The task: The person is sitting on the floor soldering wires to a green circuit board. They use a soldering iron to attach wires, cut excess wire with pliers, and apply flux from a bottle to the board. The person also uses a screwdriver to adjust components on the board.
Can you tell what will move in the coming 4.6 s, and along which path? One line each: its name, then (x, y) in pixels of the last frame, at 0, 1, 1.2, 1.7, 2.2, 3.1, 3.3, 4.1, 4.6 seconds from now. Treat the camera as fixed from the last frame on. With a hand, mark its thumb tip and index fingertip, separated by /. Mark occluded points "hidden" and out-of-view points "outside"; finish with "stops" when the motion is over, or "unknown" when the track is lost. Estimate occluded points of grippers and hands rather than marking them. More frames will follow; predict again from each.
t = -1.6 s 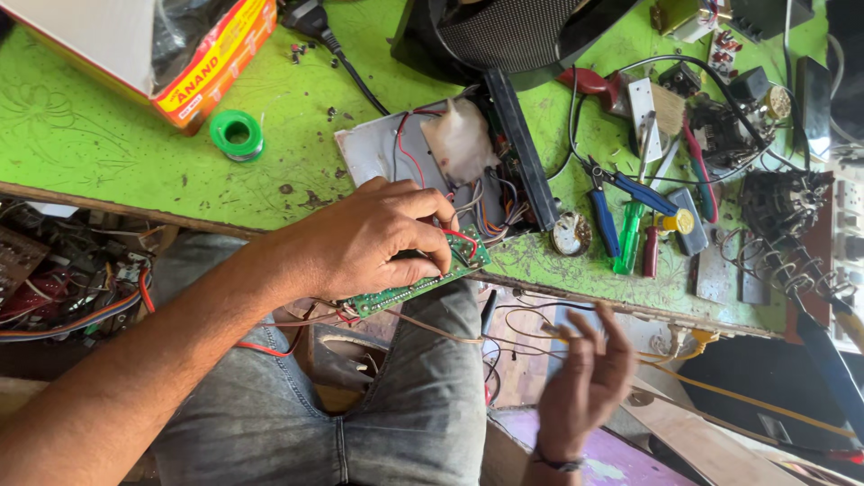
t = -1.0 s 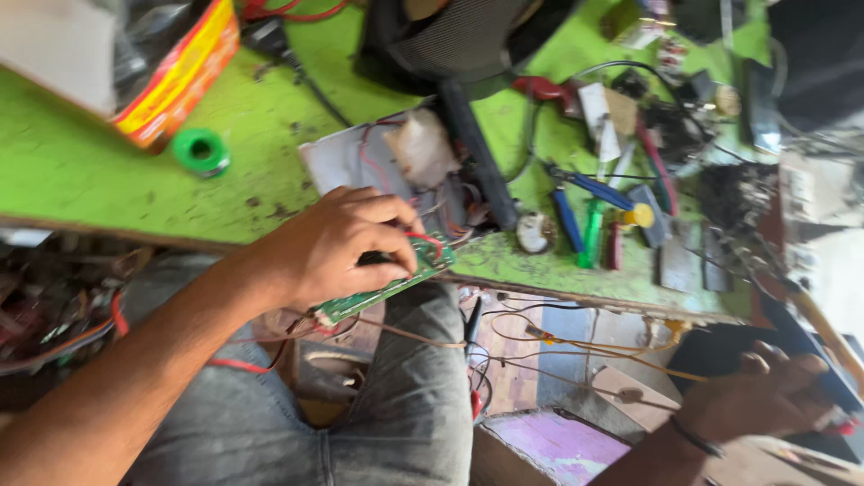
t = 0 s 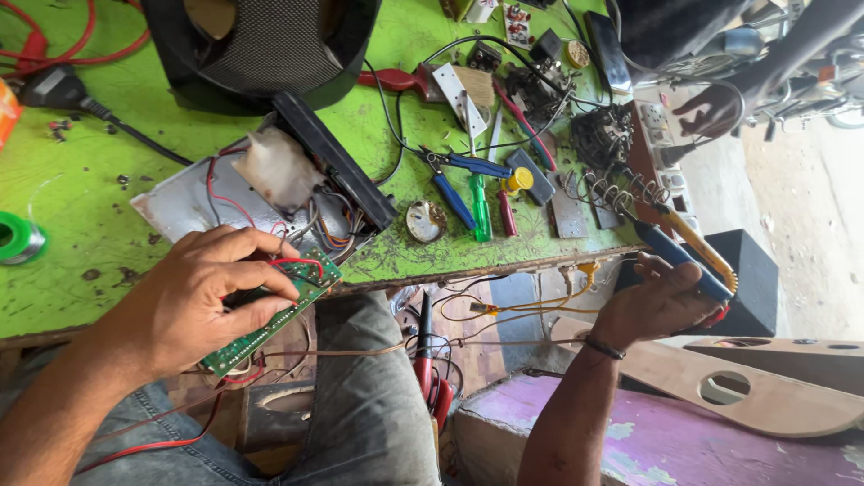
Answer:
blue soldering iron: (661, 246) (634, 296) (613, 255) (578, 198) (596, 159) (595, 162) (577, 153) (494, 239) (500, 226)
small yellow flux bottle: (517, 181) (517, 181) (517, 181) (517, 181) (532, 180) (529, 170) (528, 170) (427, 255) (426, 238)
right hand: (700, 271)/(705, 264) (652, 308)/(660, 299) (571, 249)/(584, 247) (536, 203)/(549, 190) (542, 188)/(558, 173) (532, 197)/(553, 175) (523, 187)/(536, 167) (446, 280)/(438, 268) (458, 257)/(464, 232)

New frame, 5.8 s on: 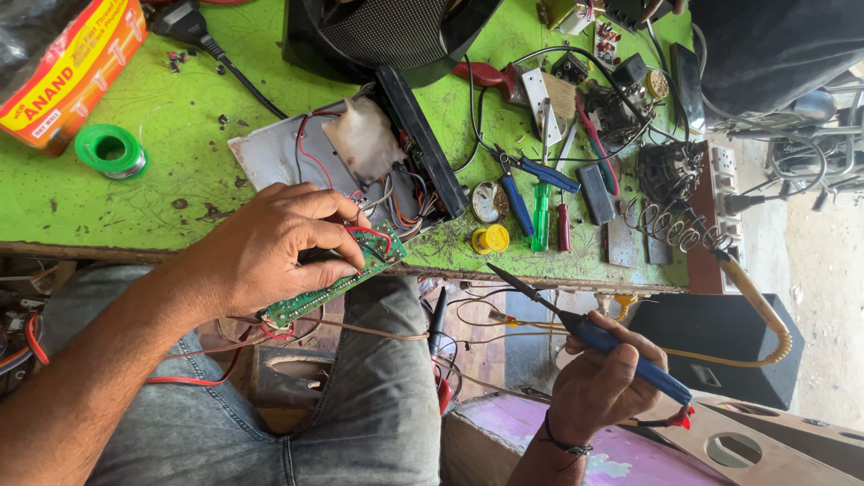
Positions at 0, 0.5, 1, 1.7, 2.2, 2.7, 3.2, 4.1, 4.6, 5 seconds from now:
green circuit board: (333, 279) (333, 276) (336, 275) (348, 273) stops
blue soldering iron: (591, 335) (591, 329) (607, 341) (546, 338) (547, 336) (546, 335) (538, 332) (538, 333) (563, 337) (582, 307)
left hand: (346, 276)/(351, 265) (346, 276)/(353, 264) (356, 274)/(361, 263) (370, 269)/(367, 264) stops
right hand: (634, 350)/(624, 331) (632, 347)/(624, 328) (659, 368)/(637, 345) (605, 364)/(592, 333) (606, 358)/(593, 330) (606, 357)/(594, 330) (593, 358)/(582, 327) (594, 357)/(579, 334) (636, 370)/(616, 335) (531, 349)/(560, 323)

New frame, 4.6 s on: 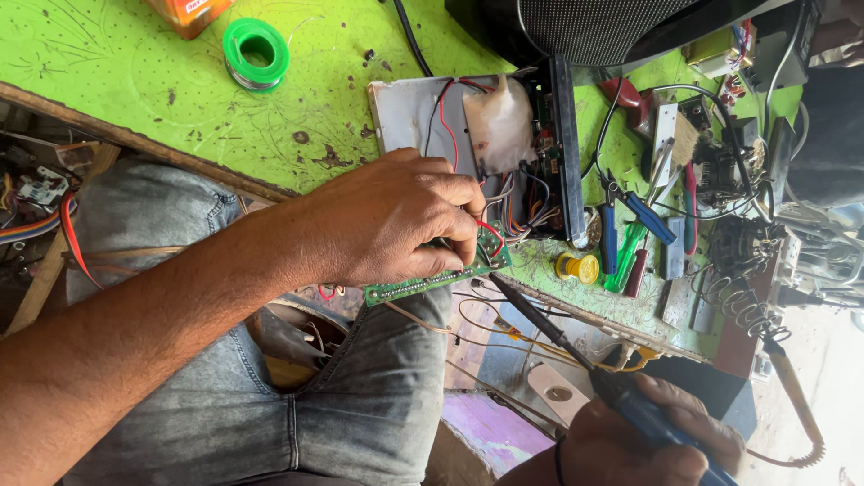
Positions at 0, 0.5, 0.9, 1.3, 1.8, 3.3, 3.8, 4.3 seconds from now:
green circuit board: (436, 270) (435, 269) (432, 270) (430, 272) (418, 277) (400, 265) (408, 274) (409, 274)
blue soldering iron: (622, 396) (669, 380) (605, 284) (595, 285) (579, 290) (556, 290) (540, 322) (621, 385)
left hand: (459, 275)/(452, 266) (458, 274)/(453, 268) (453, 275)/(456, 262) (447, 275)/(463, 243) (383, 322)/(362, 246) (378, 307)/(344, 241) (380, 316)/(352, 249) (414, 299)/(421, 277)
right hand: (704, 459)/(679, 411) (600, 404)/(632, 385) (468, 283)/(504, 274) (469, 278)/(490, 278) (464, 283)/(485, 284) (461, 284)/(458, 288) (428, 314)/(424, 330) (594, 399)/(605, 395)

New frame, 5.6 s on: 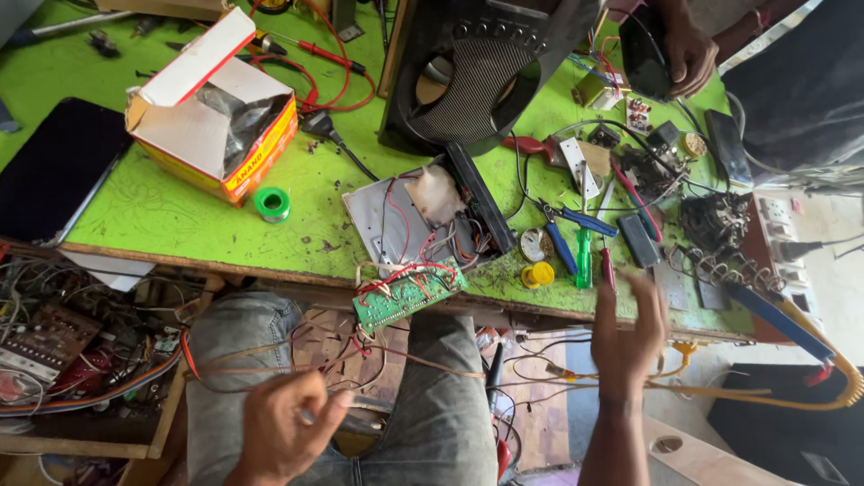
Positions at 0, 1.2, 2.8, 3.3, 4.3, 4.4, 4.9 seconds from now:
blue-handled cutting pliers: (563, 225) (563, 225) (586, 398) (466, 424) (447, 423) (448, 423) (441, 441)
red-orange ribbon wire: (216, 389) (235, 396) (255, 426) (249, 417) (253, 406) (253, 407) (251, 425)
left hand: (344, 391)/(314, 415) (337, 384)/(336, 372) (407, 416)/(407, 431) (412, 418)/(407, 403) (415, 427)/(422, 430) (415, 430)/(422, 433) (412, 452)/(412, 456)
right hand: (602, 290)/(620, 275) (593, 285)/(621, 271) (629, 381)/(594, 395) (491, 422)/(451, 399) (424, 430)/(426, 415) (424, 435)/(425, 419) (419, 458)/(425, 441)

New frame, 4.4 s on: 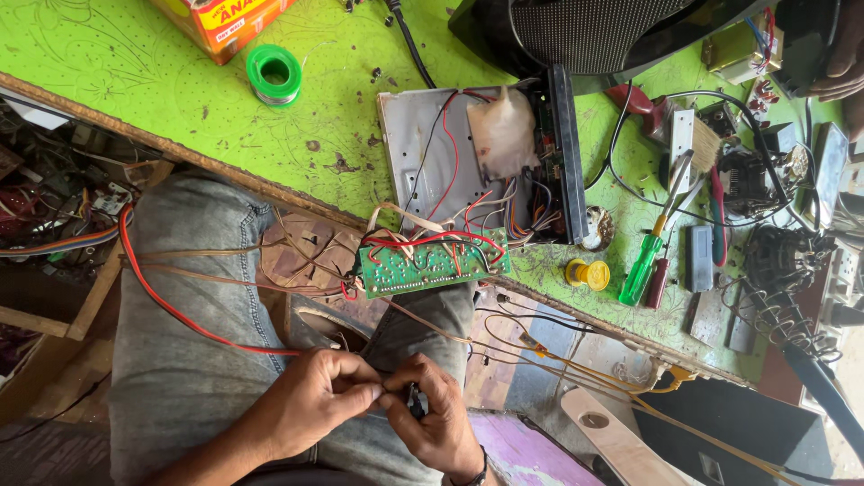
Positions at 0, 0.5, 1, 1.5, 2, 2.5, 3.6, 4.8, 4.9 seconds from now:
blue-handled cutting pliers: (417, 401) (404, 417) (402, 432) (400, 446) (379, 446) (392, 444) (394, 437) (385, 439) (388, 427)
red-orange ribbon wire: (189, 324) (182, 346) (177, 356) (176, 359) (171, 365) (178, 356) (197, 333) (195, 321) (196, 318)
left hand: (376, 394)/(382, 396) (368, 419)/(366, 420) (363, 441)/(353, 439) (357, 388)/(362, 381) (366, 369)/(370, 383) (350, 356)/(353, 368) (374, 385)/(372, 384) (362, 362)/(359, 358) (363, 365)/(359, 363)
right hand: (386, 401)/(392, 388) (374, 425)/(386, 411) (372, 444)/(385, 429) (398, 428)/(406, 414) (406, 407)/(402, 400) (428, 411)/(418, 399) (384, 437)/(419, 378) (375, 441)/(410, 398) (375, 429)/(411, 389)

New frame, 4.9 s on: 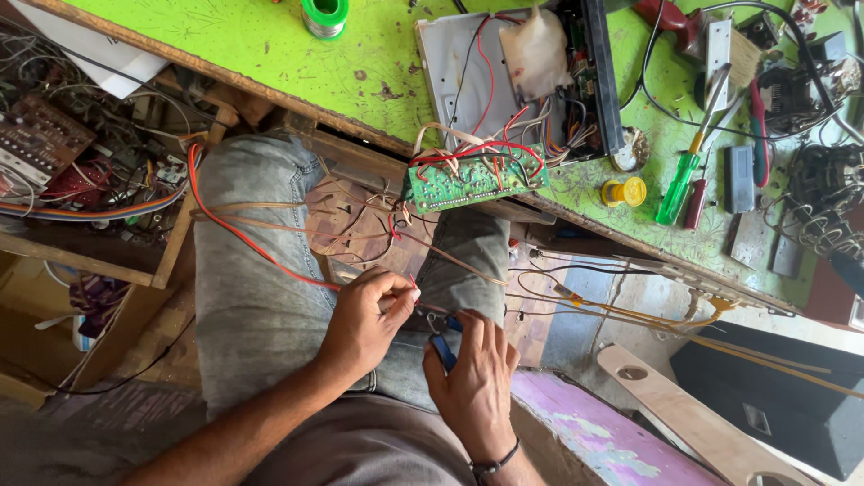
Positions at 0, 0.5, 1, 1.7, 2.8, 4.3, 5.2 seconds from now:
red-orange ribbon wire: (265, 254) (267, 260) (265, 242) (267, 218) (271, 219) stops
left hand: (415, 294)/(410, 294) (414, 307)/(408, 304) (406, 312)/(400, 304) (412, 298)/(422, 277) (432, 312)/(433, 302) (428, 316)/(419, 319) (420, 322)/(421, 327)
right hand: (430, 351)/(460, 314) (430, 345)/(452, 311) (426, 350)/(448, 323) (428, 337)/(438, 299) (429, 337)/(437, 294) (425, 349)/(424, 321) (437, 365)/(442, 325)

